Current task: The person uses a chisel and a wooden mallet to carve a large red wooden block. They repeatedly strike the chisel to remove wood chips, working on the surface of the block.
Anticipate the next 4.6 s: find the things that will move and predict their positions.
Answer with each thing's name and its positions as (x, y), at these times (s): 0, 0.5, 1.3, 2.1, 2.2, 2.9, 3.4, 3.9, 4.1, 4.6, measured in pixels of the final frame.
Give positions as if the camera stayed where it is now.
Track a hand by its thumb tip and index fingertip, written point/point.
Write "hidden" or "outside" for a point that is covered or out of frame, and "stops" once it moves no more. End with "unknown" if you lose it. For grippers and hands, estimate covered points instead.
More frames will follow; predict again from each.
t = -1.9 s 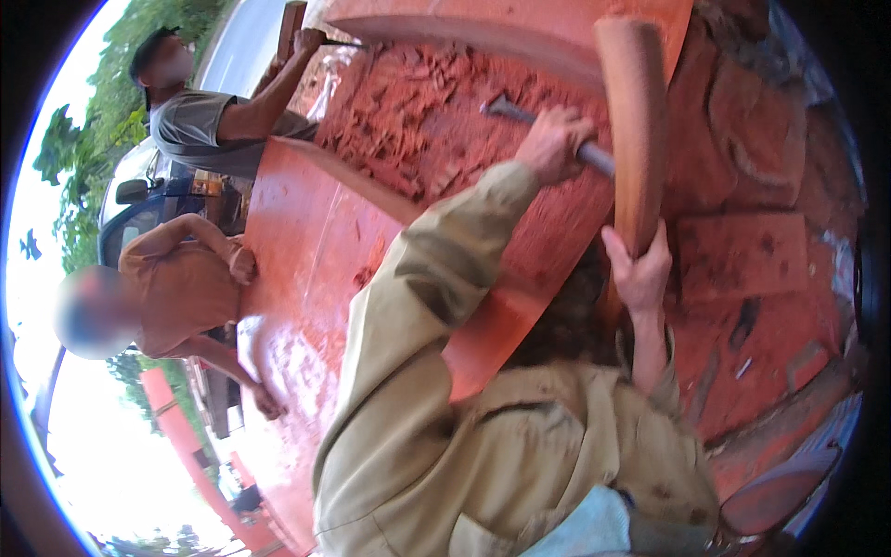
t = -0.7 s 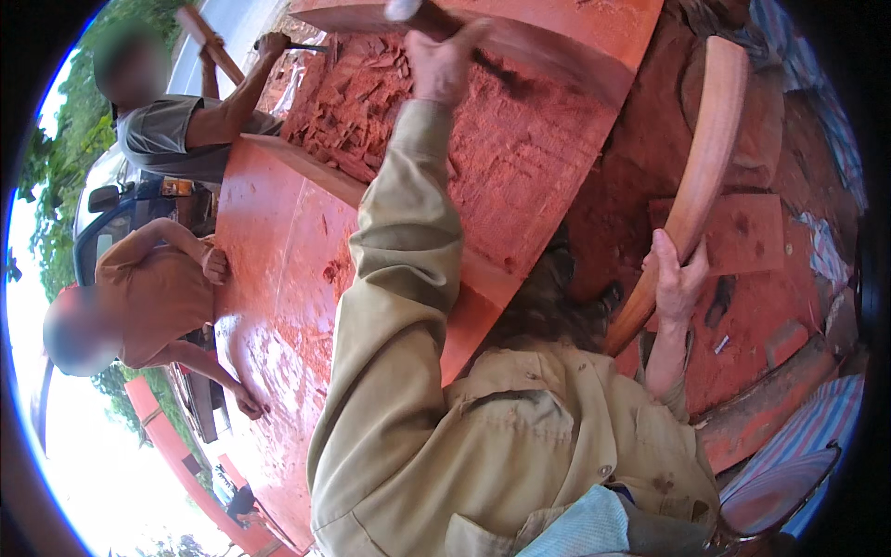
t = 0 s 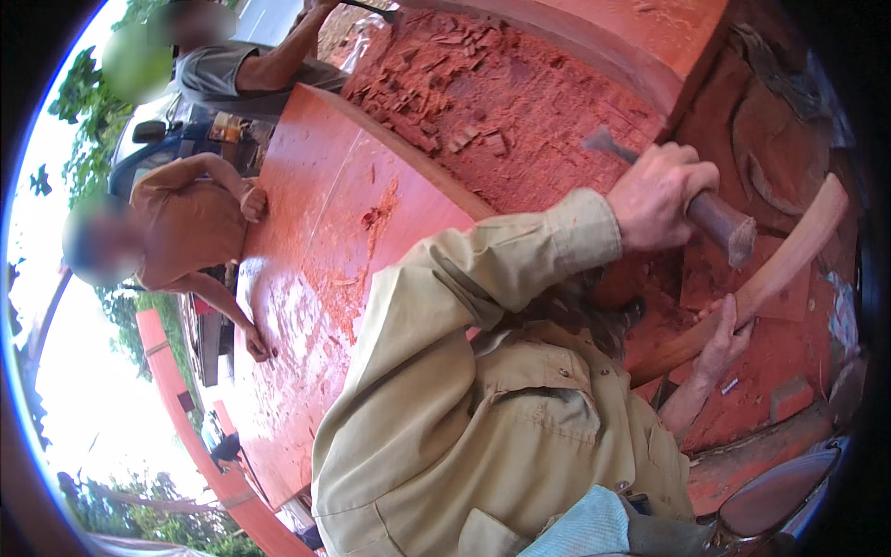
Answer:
metal chisel with dark wooden handle: (668, 188) (540, 92) (534, 76) (528, 72) (523, 79) (531, 112) (510, 111) (507, 110) (503, 110) (513, 113)
long wooden mallet club: (745, 299) (729, 237) (633, 121) (628, 112) (590, 110) (687, 182) (606, 140) (626, 129) (569, 134) (671, 165)
left hand: (678, 210)/(692, 190) (564, 111)/(574, 96) (558, 90)/(561, 73) (551, 89)/(554, 75) (549, 85)/(551, 71) (562, 123)/(566, 106) (529, 124)/(537, 108) (528, 124)/(535, 107) (519, 134)/(530, 118) (539, 120)/(542, 106)
right hand: (730, 296)/(731, 296) (704, 252)/(706, 250) (604, 133)/(610, 139) (607, 123)/(611, 133) (577, 119)/(587, 123) (666, 200)/(667, 197) (597, 181)/(606, 172) (602, 154)/(607, 149) (571, 163)/(581, 156) (647, 195)/(650, 191)

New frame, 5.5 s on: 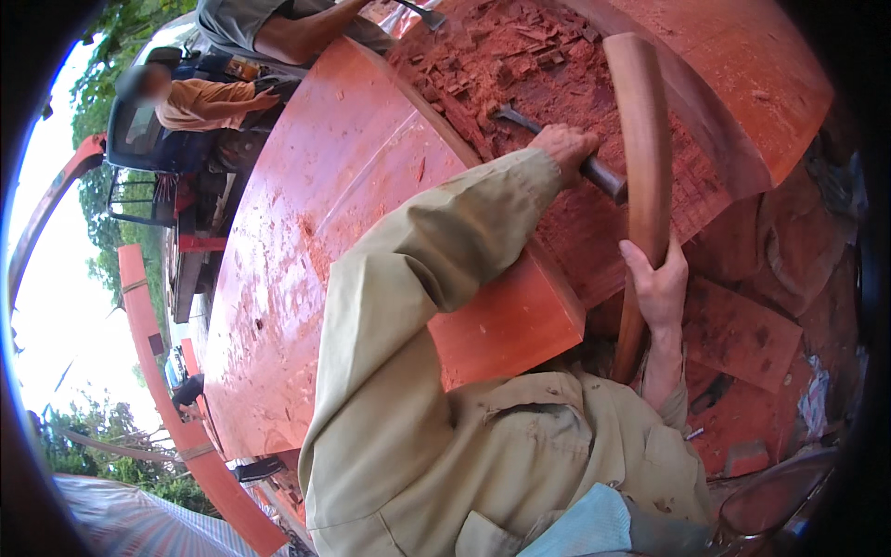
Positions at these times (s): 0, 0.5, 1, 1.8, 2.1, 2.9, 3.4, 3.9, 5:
metal chisel with dark wooden handle: (561, 149) (559, 143) (577, 166) (552, 163) (545, 153) (540, 162) (545, 134) (549, 140) (670, 287)
long wooden mallet club: (649, 216) (650, 210) (724, 259) (670, 205) (633, 200) (622, 199) (679, 190) (713, 217) (728, 259)
left hand: (574, 169)/(583, 155) (567, 175)/(578, 152) (595, 183)/(604, 171) (556, 181)/(570, 169) (557, 177)/(568, 163) (538, 173)/(549, 159) (556, 153)/(555, 133) (559, 159)/(556, 137) (641, 282)/(655, 259)
right hand: (640, 242)/(652, 228) (627, 246)/(635, 238) (693, 292)/(695, 282) (649, 257)/(662, 241) (628, 249)/(640, 231) (621, 254)/(635, 232) (640, 234)/(653, 220) (635, 241)/(646, 228) (687, 313)/(697, 297)

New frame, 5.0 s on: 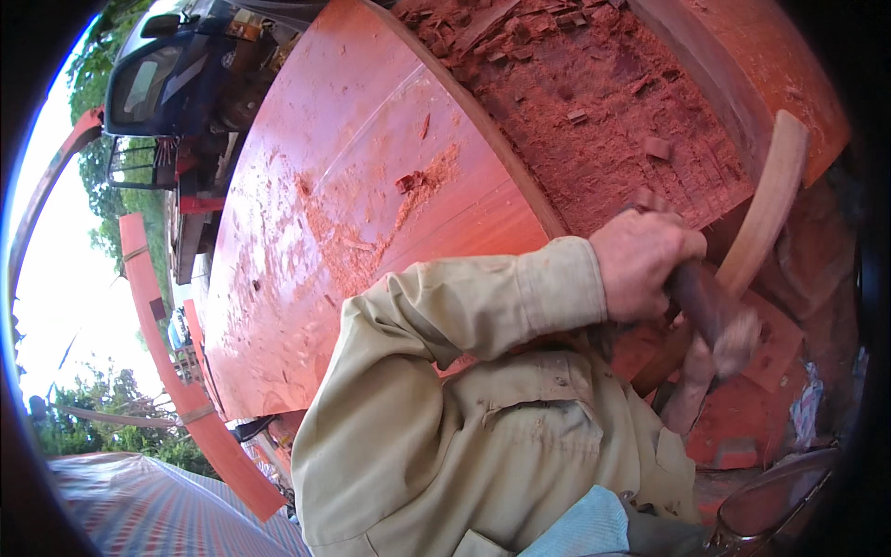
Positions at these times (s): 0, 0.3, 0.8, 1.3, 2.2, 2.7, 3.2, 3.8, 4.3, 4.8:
metal chisel with dark wooden handle: (685, 276) (569, 126) (610, 153) (557, 129) (551, 134) (553, 130) (546, 120) (528, 96) (447, 42) (395, 17)
long wooden mallet club: (745, 253) (750, 272) (746, 274) (749, 263) (729, 235) (751, 241) (748, 236) (703, 182) (692, 150) (719, 164)
left hand: (655, 266)/(673, 243) (588, 144)/(596, 128) (628, 176)/(650, 141) (590, 162)/(607, 139) (573, 168)/(588, 150) (578, 164)/(590, 143) (568, 150)/(583, 131) (550, 122)/(563, 106) (503, 53)/(484, 33) outside/(404, 5)
right hand: (698, 303)/(709, 287) (713, 302)/(716, 293) (705, 302)/(706, 294) (706, 297)/(713, 276) (669, 273)/(689, 250) (697, 260)/(719, 227) (682, 269)/(701, 244) (626, 231)/(658, 198) (670, 209)/(682, 184) (698, 248)/(708, 222)

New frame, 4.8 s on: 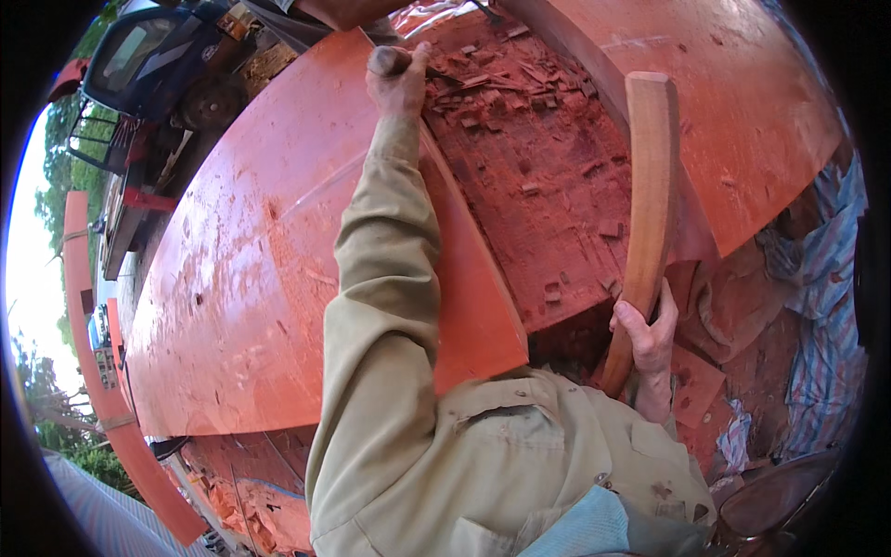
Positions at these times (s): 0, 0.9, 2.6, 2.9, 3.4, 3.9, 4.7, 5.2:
metal chisel with dark wooden handle: (401, 70) (579, 266) (631, 285) (520, 44) (606, 209) (667, 332) (664, 308) (683, 322)
long wooden mallet club: (647, 240) (709, 379) (705, 409) (699, 411) (674, 408) (688, 416) (694, 407) (698, 402)
left hand: (427, 45)/(412, 60) (590, 243)/(563, 231) (660, 275)/(645, 266) (553, 25)/(527, 22) (627, 174)/(620, 180) (688, 308)/(679, 311) (668, 301)/(669, 300) (695, 325)/(690, 319)
right hand: (622, 304)/(632, 284) (678, 418)/(685, 402) (671, 457)/(680, 442) (663, 462)/(672, 448) (646, 465)/(656, 451) (659, 463)/(669, 451) (664, 464)/(679, 444) (668, 457)/(684, 437)

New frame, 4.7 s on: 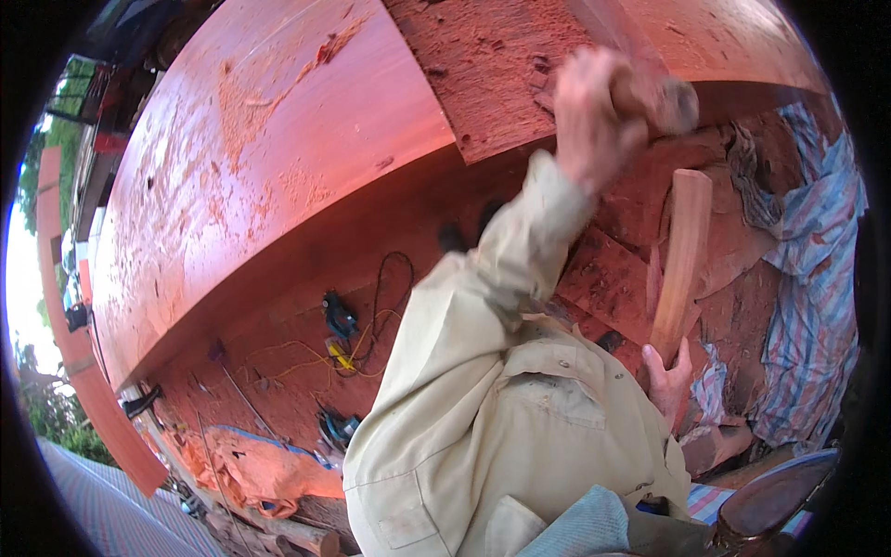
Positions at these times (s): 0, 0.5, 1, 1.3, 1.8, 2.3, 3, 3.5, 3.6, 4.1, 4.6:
metal chisel with dark wooden handle: (613, 95) (643, 124) (571, 66) (530, 83) (571, 39) (591, 21) (675, 127) (642, 49) (679, 106) outside (692, 60)
long wooden mallet club: (678, 278) (681, 275) (678, 279) (677, 271) (692, 274) (692, 291) (672, 289) (678, 301) (677, 298) (679, 248) (719, 249)
left hand: (617, 92)/(614, 79) (659, 135)/(648, 112) (566, 49)/(563, 44) (562, 78)/(553, 66) (617, 48)/(609, 32) (634, 30)/(621, 17) (696, 128)/(690, 116) (671, 58)/(667, 49) (697, 103)/(694, 89) outside (721, 82)/(696, 46)
right hand: (649, 349)/(663, 330) (653, 342)/(669, 325) (650, 349)/(666, 332) (654, 339)/(673, 323) (664, 341)/(675, 325) (659, 353)/(669, 343) (640, 349)/(651, 340) (641, 355)/(653, 351) (641, 356)/(651, 350) (644, 307)/(655, 298) (681, 301)/(689, 294)

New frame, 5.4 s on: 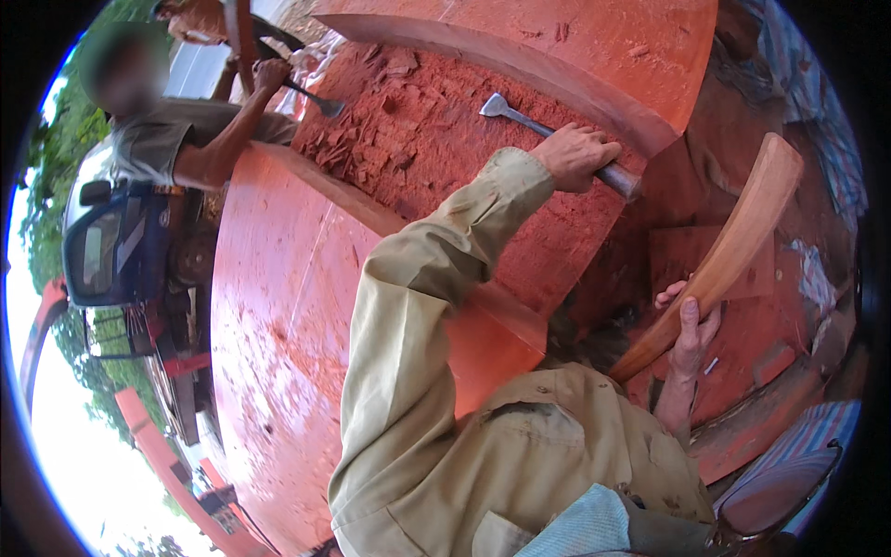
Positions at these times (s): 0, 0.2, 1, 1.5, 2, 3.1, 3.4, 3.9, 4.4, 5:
metal chisel with dark wooden handle: (561, 142) (557, 122) (555, 118) (545, 111) (542, 97) (445, 33) (448, 20) (464, 20) (466, 22) (480, 23)
long wooden mallet club: (724, 265) (709, 259) (707, 261) (639, 213) (686, 234) (757, 176) (805, 184) hidden (662, 31) (673, 1)
left hand: (587, 167)/(601, 160) (587, 150)/(603, 141) (581, 137)/(596, 126) (570, 130)/(580, 117) (576, 120)/(583, 98) outside outside outside outside outside
right hand: (691, 296)/(697, 274) (677, 291)/(689, 266) (649, 267)/(665, 247) (623, 255)/(642, 238) (651, 268)/(665, 254) (734, 185)/(732, 168) unknown

